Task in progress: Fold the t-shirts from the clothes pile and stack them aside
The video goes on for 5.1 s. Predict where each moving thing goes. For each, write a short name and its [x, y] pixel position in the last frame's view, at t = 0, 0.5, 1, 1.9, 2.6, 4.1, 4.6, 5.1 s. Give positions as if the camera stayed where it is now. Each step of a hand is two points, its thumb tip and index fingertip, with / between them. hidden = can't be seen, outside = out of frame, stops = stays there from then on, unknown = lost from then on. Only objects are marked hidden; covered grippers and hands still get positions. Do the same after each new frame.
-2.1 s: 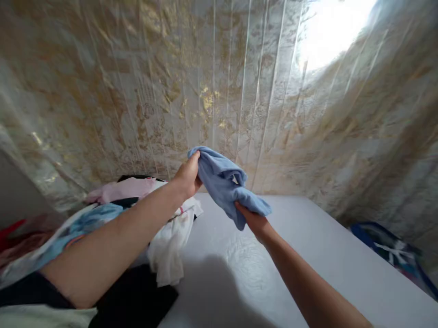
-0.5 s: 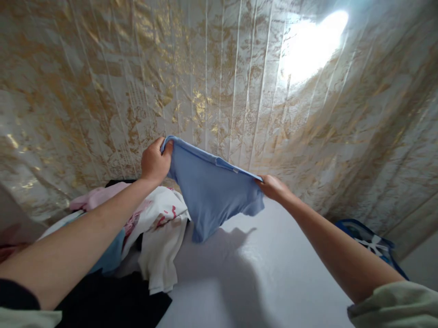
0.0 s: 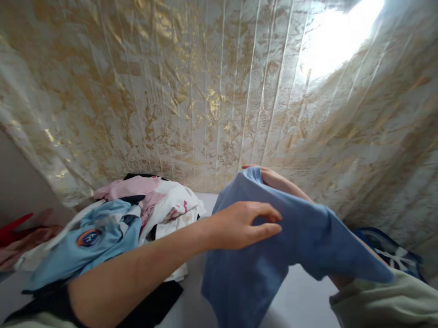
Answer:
plain light blue t-shirt: [225, 228] [226, 266] [227, 266] [233, 260] [239, 253] [231, 260] [230, 258] [228, 251]
left hand: [275, 225]/[277, 219] [188, 223]/[195, 217] [174, 229]/[187, 223] [199, 236]/[204, 231] [211, 254]/[209, 239] [204, 227]/[202, 228] [206, 215]/[210, 209] [224, 213]/[221, 205]

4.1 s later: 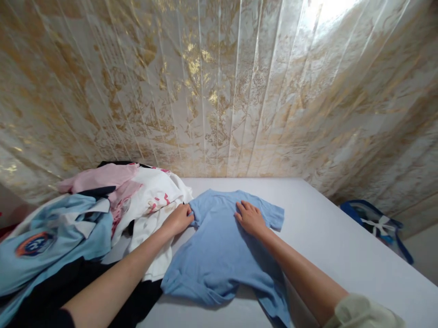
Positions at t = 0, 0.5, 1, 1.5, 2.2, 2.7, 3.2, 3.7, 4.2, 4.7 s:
plain light blue t-shirt: [223, 246] [222, 244] [221, 236] [219, 232] [224, 230] [225, 230] [225, 235] [227, 241] stops
left hand: [192, 215]/[190, 216] [193, 203]/[198, 196] [215, 198]/[212, 190] [214, 197]/[211, 189] [201, 285]/[208, 273] [184, 276]/[188, 274] [185, 285]/[189, 284] [213, 258]/[212, 263] [226, 231]/[224, 217] [242, 210]/[240, 200]
right hand: [234, 213]/[235, 202] [237, 214]/[238, 203] [230, 199]/[232, 191] [229, 238]/[224, 221] [249, 246]/[242, 234] [269, 275]/[261, 273] [283, 285]/[271, 282] [269, 252]/[263, 255] [233, 235]/[235, 217] [245, 234]/[243, 219]

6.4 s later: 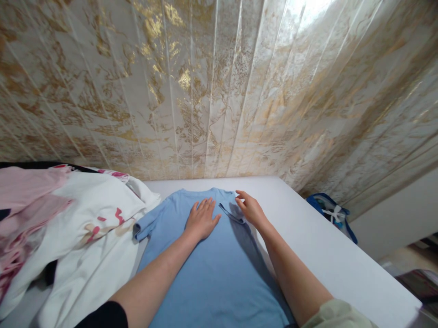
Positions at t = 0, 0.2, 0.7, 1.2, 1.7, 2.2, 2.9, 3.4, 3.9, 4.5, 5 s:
plain light blue t-shirt: [207, 255] [207, 256] [207, 258] [202, 267] [199, 268] [196, 266] [198, 263] [197, 263] [198, 262] stops
right hand: [239, 201]/[236, 192] [247, 204]/[241, 202] [232, 209]/[231, 199] [223, 215]/[225, 203] [227, 215]/[228, 204] [171, 222]/[171, 208] [165, 229]/[165, 213] [165, 229]/[165, 213] [166, 229]/[165, 213] [158, 219]/[159, 205] [188, 198]/[183, 193]

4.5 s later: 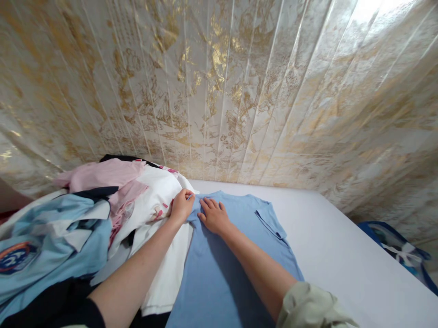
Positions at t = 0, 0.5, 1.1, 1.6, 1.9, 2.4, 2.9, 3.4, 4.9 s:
left hand: [194, 196]/[194, 196] [199, 197]/[202, 193] [203, 205]/[207, 200] [210, 215]/[211, 203] [210, 215]/[211, 203] [219, 209]/[217, 198] [267, 225]/[263, 212] [266, 222]/[262, 212] [249, 206]/[252, 211]
right hand: [200, 212]/[200, 200] [225, 199]/[220, 193] [213, 211]/[212, 201] [251, 207]/[251, 198] [256, 225]/[260, 212] [280, 217]/[279, 209] [279, 221]/[278, 219] [282, 224]/[284, 226] [253, 226]/[248, 220]

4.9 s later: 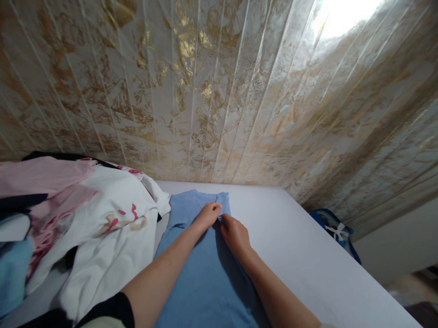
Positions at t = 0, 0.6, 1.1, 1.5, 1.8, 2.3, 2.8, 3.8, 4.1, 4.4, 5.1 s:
plain light blue t-shirt: [202, 255] [204, 254] [202, 260] [198, 264] [199, 265] [199, 263] [203, 265] [193, 263] [193, 263] [195, 264] [201, 262]
left hand: [220, 206]/[223, 211] [217, 209]/[219, 212] [213, 207]/[218, 209] [213, 207]/[218, 209] [213, 207]/[218, 208] [215, 212]/[219, 209] [205, 205]/[210, 198] [176, 205]/[170, 208] [176, 205]/[173, 207] [186, 199]/[185, 195] [208, 209]/[205, 205]
right hand: [224, 226]/[220, 220] [222, 230]/[220, 221] [236, 266]/[237, 260] [237, 305]/[229, 297] [249, 297]/[243, 295] [241, 294]/[231, 269] [214, 209]/[215, 199] [208, 210]/[211, 199] [215, 207]/[214, 200] [217, 208]/[215, 204] [215, 209]/[211, 204]

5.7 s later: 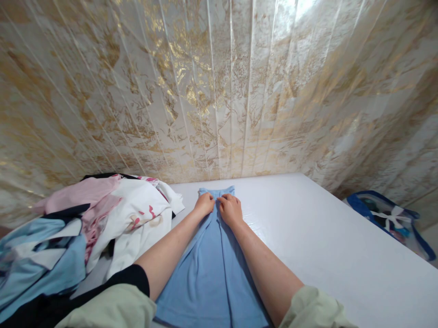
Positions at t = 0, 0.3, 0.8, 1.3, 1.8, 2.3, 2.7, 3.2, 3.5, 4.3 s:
plain light blue t-shirt: [216, 252] [214, 254] [217, 254] [219, 256] [223, 256] stops
left hand: [211, 201]/[213, 198] [203, 204]/[207, 202] [187, 265]/[180, 265] [193, 272]/[192, 270] [208, 258]/[213, 257] [207, 243]/[206, 227] [200, 229]/[204, 216] stops
right hand: [222, 203]/[217, 199] [216, 204]/[212, 200] [213, 208]/[211, 203] [216, 212]/[209, 206] [220, 205]/[217, 204] [214, 213]/[214, 212] [215, 212]/[210, 210] [216, 223]/[201, 210] [212, 228]/[203, 213] [215, 214]/[210, 210]

